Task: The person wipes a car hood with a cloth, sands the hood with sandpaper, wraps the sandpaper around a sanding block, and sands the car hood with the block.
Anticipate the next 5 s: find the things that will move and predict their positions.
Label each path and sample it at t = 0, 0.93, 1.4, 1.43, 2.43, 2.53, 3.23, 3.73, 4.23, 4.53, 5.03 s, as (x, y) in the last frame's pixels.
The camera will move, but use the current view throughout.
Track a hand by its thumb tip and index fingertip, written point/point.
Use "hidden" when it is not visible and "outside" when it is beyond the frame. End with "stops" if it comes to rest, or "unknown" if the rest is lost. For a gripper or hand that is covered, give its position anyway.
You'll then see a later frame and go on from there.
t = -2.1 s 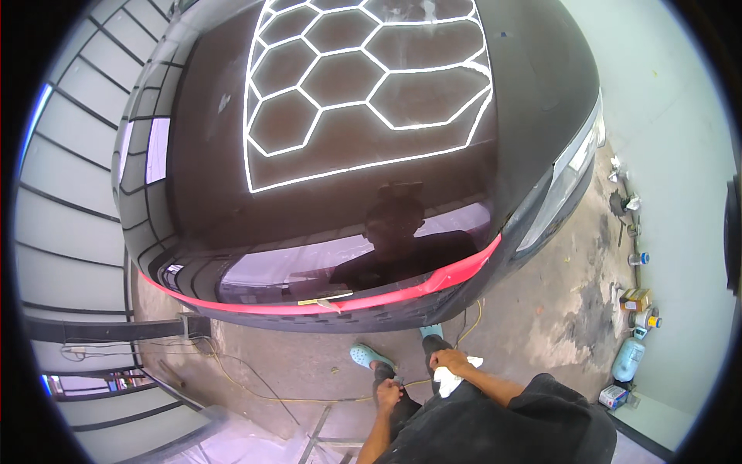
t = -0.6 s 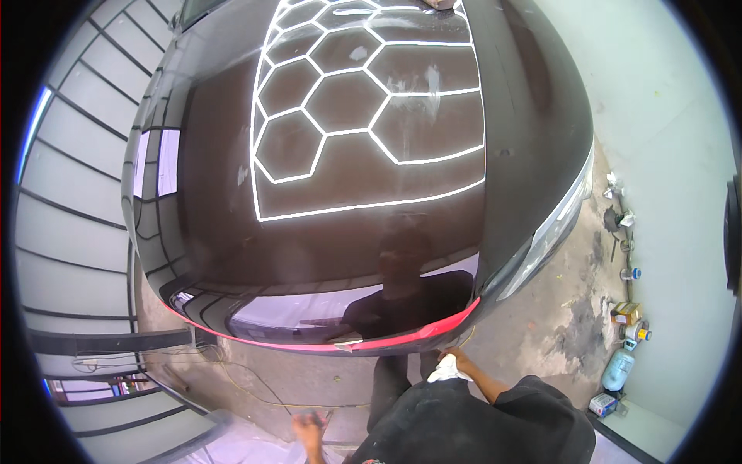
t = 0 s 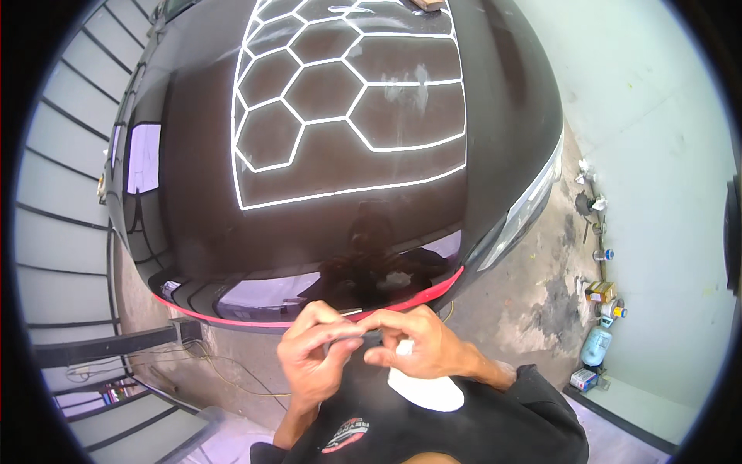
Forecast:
white cloth: (424, 387) (496, 315) (548, 261) (549, 258) (525, 250) (511, 258) (496, 321) (471, 342) (474, 337) (458, 351) (431, 352)
gray sandpaper sheet: (362, 340) (430, 286) (520, 201) (521, 197) (484, 168) (461, 175) (395, 246) (373, 285) (377, 284) (384, 287) (365, 286)
brown sanding block: (428, 3) (428, 3) (428, 3) (428, 3) (406, 144) (395, 183) (367, 257) (352, 273) (364, 284) (373, 286) (355, 287)
left hand: (358, 336)/(358, 322) (407, 267)/(403, 270) (392, 34)/(392, 22) (388, 25)/(391, 13) (422, 120)/(406, 86) (415, 166)/(389, 110) (380, 262)/(349, 212) (346, 294)/(309, 223) (375, 295)/(333, 244) (374, 302)/(356, 253) (355, 299)/(326, 251)
right hand: (365, 354)/(364, 334) (450, 292)/(459, 277) (533, 203)/(550, 210) (532, 201)/(550, 208) (500, 169)/(518, 180) (478, 174)/(497, 185) (433, 258)/(430, 252) (399, 291)/(386, 235) (404, 290)/(394, 243) (399, 288)/(390, 250) (377, 296)/(375, 263)

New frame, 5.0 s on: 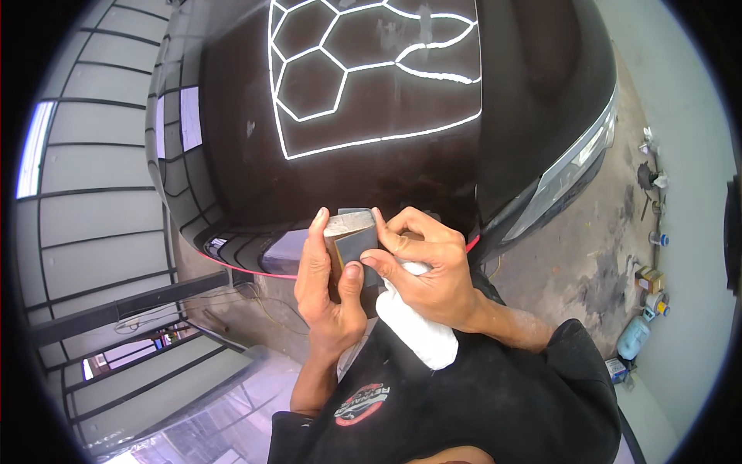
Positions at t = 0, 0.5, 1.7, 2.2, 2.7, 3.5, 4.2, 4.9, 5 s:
white cloth: (417, 327) (446, 262) (474, 207) stops
gray sandpaper sheet: (357, 247) (331, 147) (328, 141) (331, 137) (326, 141) (328, 140) (329, 139) (339, 125) (335, 133)
brown sanding block: (351, 246) (317, 153) (320, 143) (323, 139) (318, 143) (320, 142) (323, 140) (332, 126) (329, 134)
left hand: (349, 259)/(319, 210) (325, 160)/(298, 123) (307, 164)/(307, 123) (312, 160)/(310, 120) (309, 163)/(306, 123) (311, 161)/(308, 121) (314, 158)/(309, 120) (318, 150)/(315, 111) (319, 152)/(316, 113)
right hand: (369, 258)/(368, 224) (436, 195)/(435, 175) (487, 193)/(486, 180) (491, 195)/(491, 181) (488, 199)/(488, 184) (490, 197)/(490, 183) (491, 196)/(491, 183) (498, 188)/(494, 181) (501, 187)/(496, 182)

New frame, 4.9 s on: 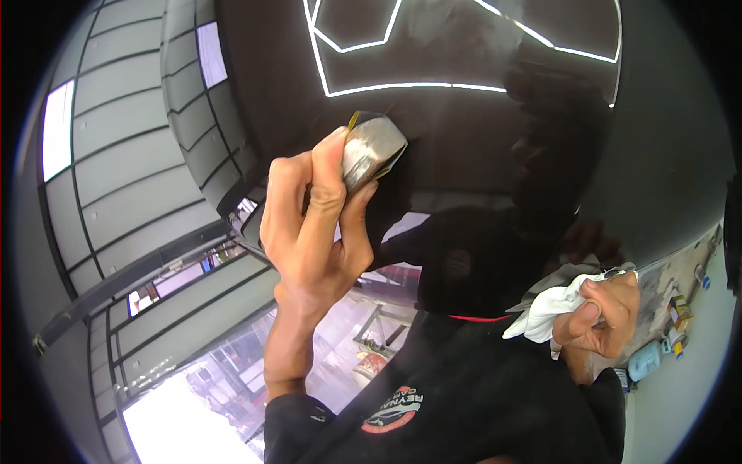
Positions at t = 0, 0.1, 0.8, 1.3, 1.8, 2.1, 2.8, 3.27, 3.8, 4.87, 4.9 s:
white cloth: (547, 310) (543, 311) (555, 313) (551, 315) (550, 315) (554, 313) (534, 140) (502, 146) (387, 413) (475, 363) (476, 363)
gray sandpaper sheet: (384, 146) (378, 163) (399, 140) (392, 147) (391, 147) (394, 133) (268, 306) (266, 303) (246, 321) (328, 298) (329, 297)
brown sanding block: (371, 153) (367, 169) (387, 138) (380, 145) (379, 144) (381, 134) (257, 308) (262, 306) (258, 326) (339, 305) (339, 303)
left hand: (351, 181)/(337, 136) (354, 184)/(340, 140) (367, 170)/(354, 120) (363, 175)/(348, 127) (361, 175)/(345, 128) (359, 174)/(336, 124) (263, 306)/(224, 297) (263, 307)/(232, 297) (239, 341)/(224, 327) (322, 301)/(323, 296) (323, 301)/(323, 295)
right hand: (584, 296)/(584, 281) (587, 297)/(586, 282) (604, 294)/(603, 276) (603, 296)/(603, 280) (602, 295)/(601, 280) (607, 281)/(604, 269) outside (341, 44)/(314, 28) (342, 376)/(340, 376) (469, 359)/(469, 345) (469, 359)/(469, 344)

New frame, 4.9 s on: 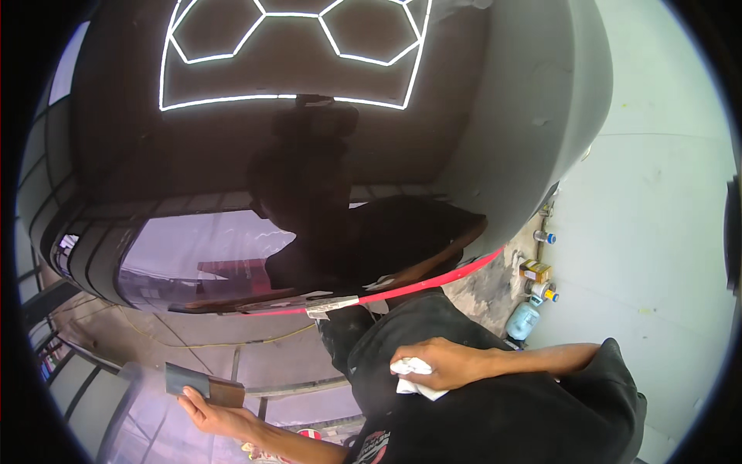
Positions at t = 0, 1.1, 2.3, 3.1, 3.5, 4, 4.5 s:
white cloth: (415, 376) (406, 399) (534, 227) (525, 240) (527, 218) (532, 187) (359, 353)
gray sandpaper sheet: (188, 380) (218, 344) (409, 20) (243, 93) (191, 379) (210, 360) (281, 366)
brown sanding block: (204, 386) (231, 355) (388, 21) (209, 130) (201, 405) (218, 372) (288, 373)
left hand: (183, 387)/(179, 381) (215, 346)/(201, 343) (373, 51)/outside (225, 164)/(181, 52) (198, 396)/(150, 391) (214, 363)/(194, 362) (281, 365)/(272, 368)
right hand: (405, 376)/(393, 363) (387, 417)/(393, 401) (520, 216)/(538, 220) (511, 230)/(527, 232) (518, 198)/(531, 203) (530, 158)/(535, 173) (332, 336)/(347, 340)

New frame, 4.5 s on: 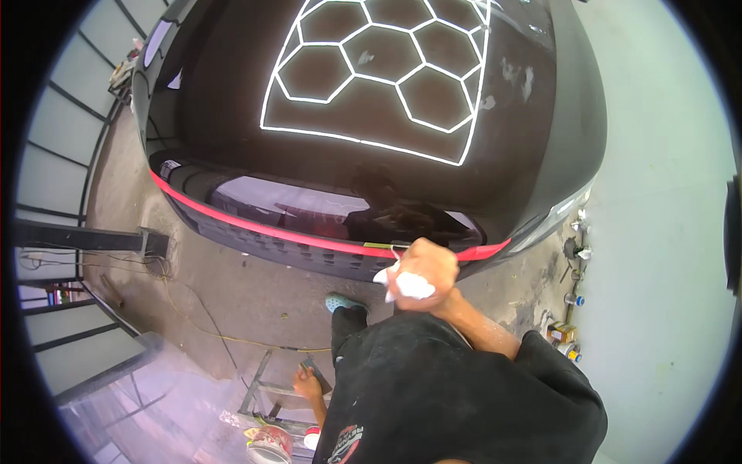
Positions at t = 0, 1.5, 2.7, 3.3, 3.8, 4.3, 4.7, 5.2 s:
white cloth: (406, 284) (276, 304) (290, 324) (297, 333) (303, 336) (304, 308) (291, 318) (264, 317)
gray sandpaper sheet: (310, 368) (266, 357) (201, 302) (212, 317) (200, 302) (205, 289) (200, 276) (212, 286)
brown sanding block: (314, 376) (269, 365) (200, 311) (212, 325) (199, 311) (203, 297) (197, 284) (208, 290)
left hand: (311, 366)/(300, 368) (267, 357)/(262, 360) (202, 301)/(197, 299) (213, 313)/(209, 311) (202, 300)/(198, 297) (207, 286)/(202, 283) (202, 274)/(198, 270) (218, 273)/(221, 279)
right hand: (390, 270)/(400, 269) (277, 306)/(274, 295) (281, 318)/(291, 317) (289, 324)/(300, 326) (296, 326)/(305, 328) (298, 294)/(308, 300) (287, 304)/(295, 312) (264, 305)/(272, 312)

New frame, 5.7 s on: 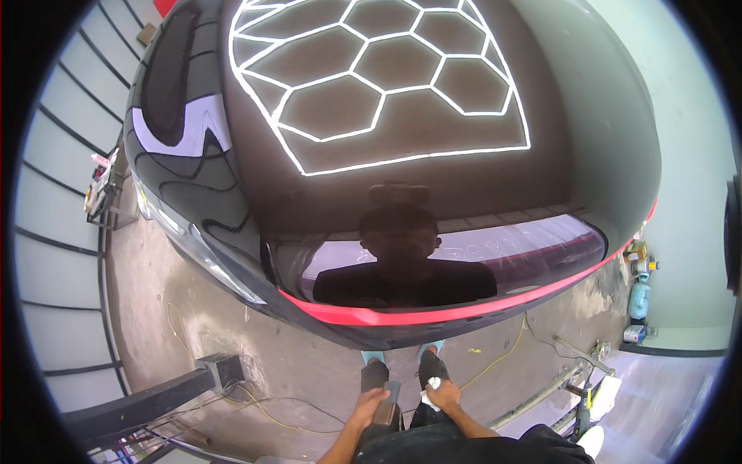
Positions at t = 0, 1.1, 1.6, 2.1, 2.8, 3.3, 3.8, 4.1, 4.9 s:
white cloth: (431, 392) (435, 386) (428, 387) (423, 385) (438, 384) (577, 295) (627, 276) (632, 292) (638, 297)
gray sandpaper sheet: (392, 391) (394, 394) (386, 390) (379, 384) (342, 389) (157, 302) (133, 257) (161, 146) (190, 96)
brown sanding block: (387, 404) (391, 407) (383, 401) (375, 394) (341, 399) (167, 322) (141, 279) (159, 159) (186, 102)
left hand: (388, 390)/(389, 389) (389, 393)/(392, 393) (380, 388)/(383, 390) (375, 381)/(378, 383) (337, 384)/(340, 384) (157, 307)/(154, 294) (127, 254)/(118, 241) (154, 148)/(139, 126) (181, 99)/(164, 78)
right hand: (426, 384)/(439, 384) (428, 378)/(443, 378) (421, 380)/(437, 378) (416, 378)/(432, 378) (432, 377)/(440, 373) (580, 275)/(580, 276) (638, 260)/(635, 257) (643, 275)/(642, 274) (645, 278)/(647, 281)

